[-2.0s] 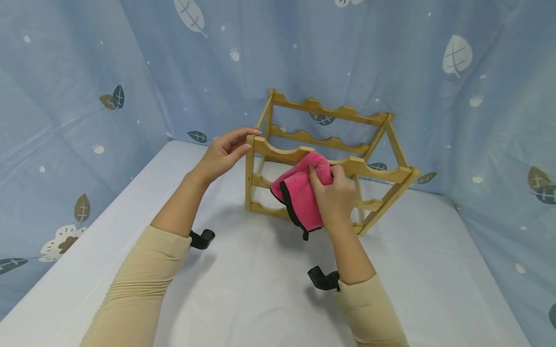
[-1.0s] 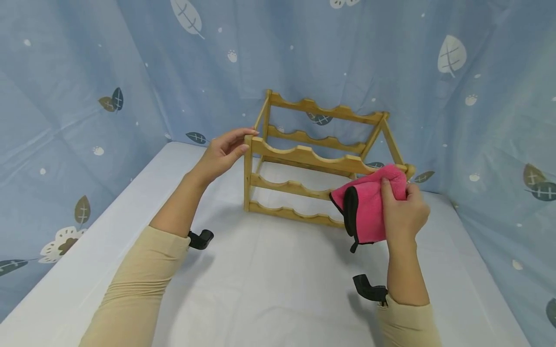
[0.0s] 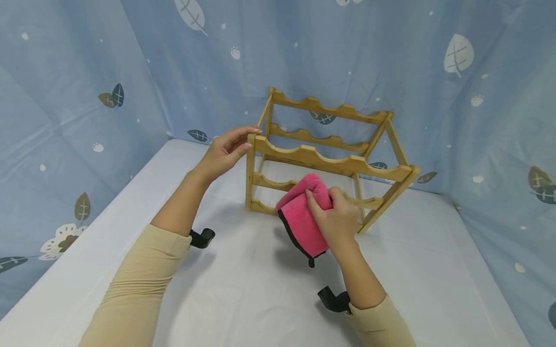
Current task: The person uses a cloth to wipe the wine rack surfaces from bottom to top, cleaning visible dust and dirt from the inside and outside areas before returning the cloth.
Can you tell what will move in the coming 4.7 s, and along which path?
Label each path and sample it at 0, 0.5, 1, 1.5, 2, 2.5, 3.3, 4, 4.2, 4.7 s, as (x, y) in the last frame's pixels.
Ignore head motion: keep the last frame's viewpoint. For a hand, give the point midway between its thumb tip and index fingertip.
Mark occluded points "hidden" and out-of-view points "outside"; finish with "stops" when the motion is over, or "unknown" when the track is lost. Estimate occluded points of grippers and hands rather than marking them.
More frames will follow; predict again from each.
pink cloth with black trim: (304, 217) (260, 222) (257, 217) (270, 219) (285, 223) (306, 226) (345, 233) (357, 240) (349, 243) (299, 247)
right hand: (315, 198) (263, 203) (261, 195) (278, 198) (296, 200) (320, 204) (362, 212) (374, 221) (357, 224) (290, 226)

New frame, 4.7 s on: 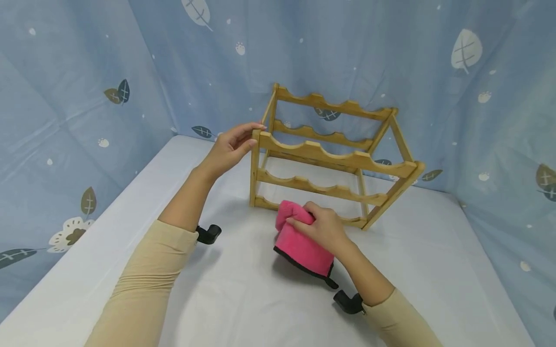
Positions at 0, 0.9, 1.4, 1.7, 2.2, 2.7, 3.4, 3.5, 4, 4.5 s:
pink cloth with black trim: (302, 243) (268, 231) (274, 233) (285, 236) (298, 238) (311, 239) (329, 243) (334, 244) (359, 249) (384, 260)
right hand: (293, 222) (262, 209) (273, 211) (284, 214) (298, 217) (313, 216) (332, 222) (338, 223) (366, 228) (394, 240)

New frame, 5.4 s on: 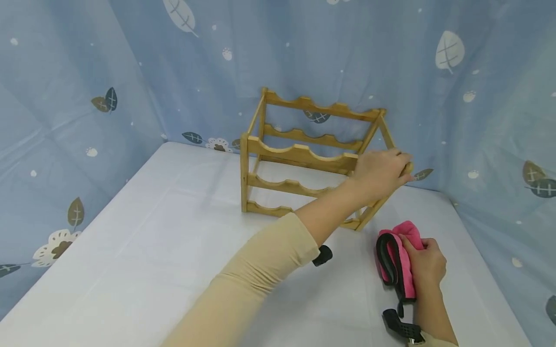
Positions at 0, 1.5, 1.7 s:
pink cloth with black trim: (397, 259) (399, 263) (411, 272)
wooden wine rack: (317, 159) (335, 182) (335, 182)
left hand: (413, 168) (385, 242) (362, 241)
right hand: (413, 241) (413, 246) (418, 253)

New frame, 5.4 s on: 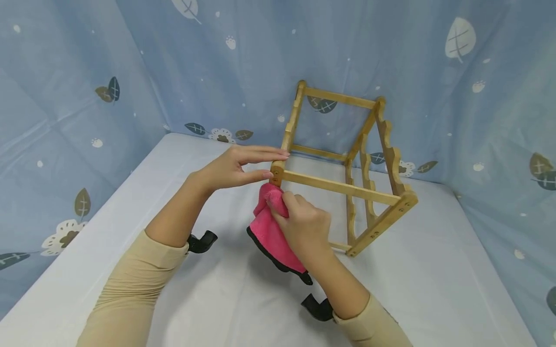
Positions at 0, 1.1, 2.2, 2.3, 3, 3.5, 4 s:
pink cloth with black trim: (275, 231) (279, 264) (409, 244) (404, 244) (388, 265) (377, 285) (378, 290)
right hand: (275, 206) (267, 243) (426, 220) (422, 217) (390, 240) (364, 260) (358, 266)

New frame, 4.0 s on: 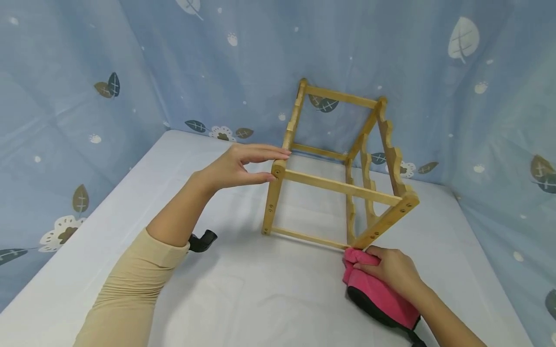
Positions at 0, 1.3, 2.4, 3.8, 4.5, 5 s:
pink cloth with black trim: (377, 290) (286, 219) (333, 225) (294, 270) (289, 267) (309, 273)
right hand: (358, 266) (288, 196) (354, 203) (286, 249) (286, 241) (306, 247)

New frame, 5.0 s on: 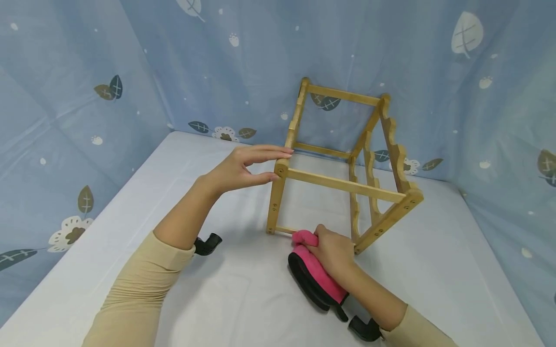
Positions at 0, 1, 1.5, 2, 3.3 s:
pink cloth with black trim: (314, 272) (373, 292) (432, 273) (435, 268) (433, 268)
left hand: (282, 169) (280, 170) (315, 170) (425, 200) (367, 225)
right hand: (310, 245) (373, 261) (437, 246) (441, 250) (444, 247)

